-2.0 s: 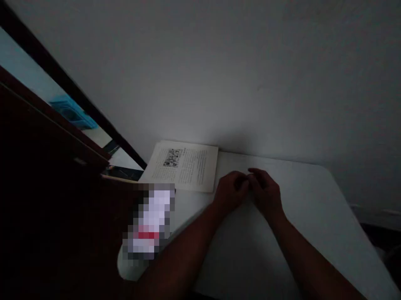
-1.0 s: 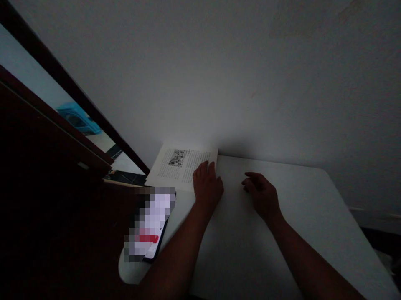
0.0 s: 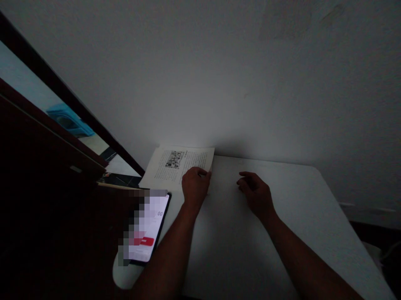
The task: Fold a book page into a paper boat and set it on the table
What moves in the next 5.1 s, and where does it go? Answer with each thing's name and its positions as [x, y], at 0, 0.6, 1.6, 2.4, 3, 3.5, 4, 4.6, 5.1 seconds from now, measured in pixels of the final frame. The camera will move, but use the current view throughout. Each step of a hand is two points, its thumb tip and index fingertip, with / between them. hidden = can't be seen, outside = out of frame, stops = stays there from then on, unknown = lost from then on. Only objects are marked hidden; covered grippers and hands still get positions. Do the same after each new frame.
loose printed book page: [179, 168] [207, 168] [241, 185] [250, 198] stops
left hand: [209, 172]/[207, 175] [233, 178]/[231, 181] [228, 178]/[221, 170] [237, 181]/[232, 191] [235, 181]/[234, 188] [235, 180]/[235, 188] [235, 181]/[234, 189] stops
right hand: [240, 181]/[240, 175] [250, 173]/[242, 167] [252, 173]/[247, 170] [259, 183]/[258, 177] [257, 185]/[258, 178] stops

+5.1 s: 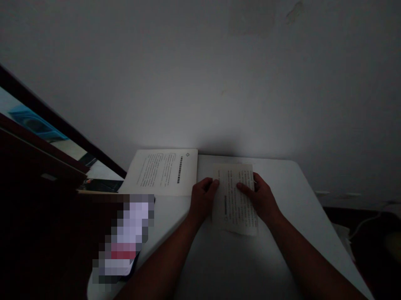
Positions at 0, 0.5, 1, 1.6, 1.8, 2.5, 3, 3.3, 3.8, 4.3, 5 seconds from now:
left hand: [219, 181]/[217, 191] [219, 181]/[216, 191] [219, 181]/[216, 191] [219, 181]/[217, 191] [219, 181]/[216, 191] [217, 181]/[216, 192] [219, 182]/[218, 191] [215, 184]/[214, 178] [215, 189]/[212, 183] [214, 188]/[213, 185] [215, 188]/[212, 186]
right hand: [239, 183]/[242, 177] [239, 184]/[242, 176] [238, 184]/[242, 176] [238, 184]/[242, 175] [239, 184]/[242, 176] [240, 186]/[252, 167] [234, 192]/[236, 188] stops

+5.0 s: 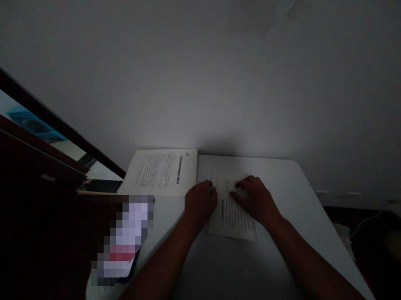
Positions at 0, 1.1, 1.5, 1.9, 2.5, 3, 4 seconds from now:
left hand: [214, 188]/[211, 186] [226, 197]/[228, 192] [227, 195]/[231, 197] [227, 195]/[231, 195] stops
right hand: [234, 193]/[236, 187] [233, 193]/[235, 188] [234, 193]/[235, 187] [242, 195]/[244, 194] [255, 198]/[259, 197] [252, 198]/[250, 198] [253, 214]/[248, 197]

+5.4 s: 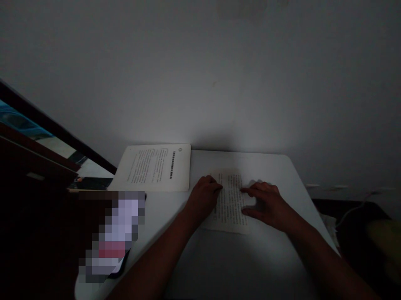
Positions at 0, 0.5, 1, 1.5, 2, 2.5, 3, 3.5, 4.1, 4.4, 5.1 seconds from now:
loose printed book page: [226, 202] [226, 201] [229, 199] [229, 196] [231, 196] [233, 195] [229, 190] [231, 199] [233, 200] [233, 201] [232, 196]
left hand: [220, 189]/[224, 188] [220, 189]/[224, 188] [220, 188]/[223, 187] [220, 187]/[224, 189] [220, 188]/[223, 189] [219, 184]/[221, 183] [213, 172]/[214, 177] [216, 175]/[215, 181] [217, 176]/[212, 185] [217, 176]/[214, 184] [215, 177]/[210, 164]
right hand: [244, 210]/[240, 192] [242, 216]/[241, 182] [235, 194]/[238, 175] [230, 179]/[232, 169] [230, 168]/[232, 160] [239, 175]/[241, 166] [244, 175]/[245, 168] unknown

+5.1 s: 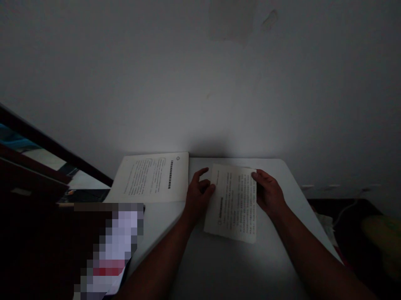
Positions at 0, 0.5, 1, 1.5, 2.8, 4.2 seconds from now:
loose printed book page: [232, 203] [233, 208] [234, 194] [218, 175] [227, 178] [231, 177]
left hand: [215, 185]/[209, 172] [213, 186]/[215, 183] [214, 187]/[218, 188] [212, 183]/[210, 176] [221, 190]/[222, 184] [221, 187]/[221, 177]
right hand: [253, 174]/[252, 174] [243, 189]/[248, 166] [250, 180]/[252, 180] unknown

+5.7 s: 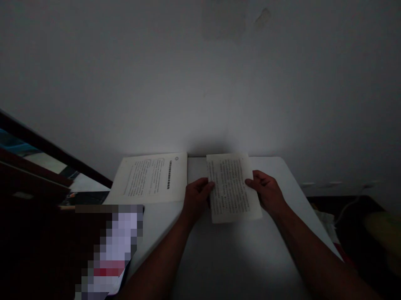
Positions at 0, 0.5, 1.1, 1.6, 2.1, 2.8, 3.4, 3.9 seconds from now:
loose printed book page: [233, 187] [236, 182] [235, 171] [233, 168] [230, 189] [230, 195] [227, 205] [233, 206]
left hand: [214, 182]/[215, 184] [208, 184]/[211, 177] [212, 181]/[211, 178] [212, 183]/[214, 184] [217, 189]/[210, 169] [219, 189]/[215, 199] [216, 185]/[218, 183] [219, 187]/[220, 186]
right hand: [247, 181]/[247, 177] [248, 180]/[246, 175] [256, 174]/[252, 161] [253, 175]/[250, 180] [244, 181]/[243, 184] [246, 180]/[237, 178] [235, 188]/[233, 190] [240, 184]/[238, 187]

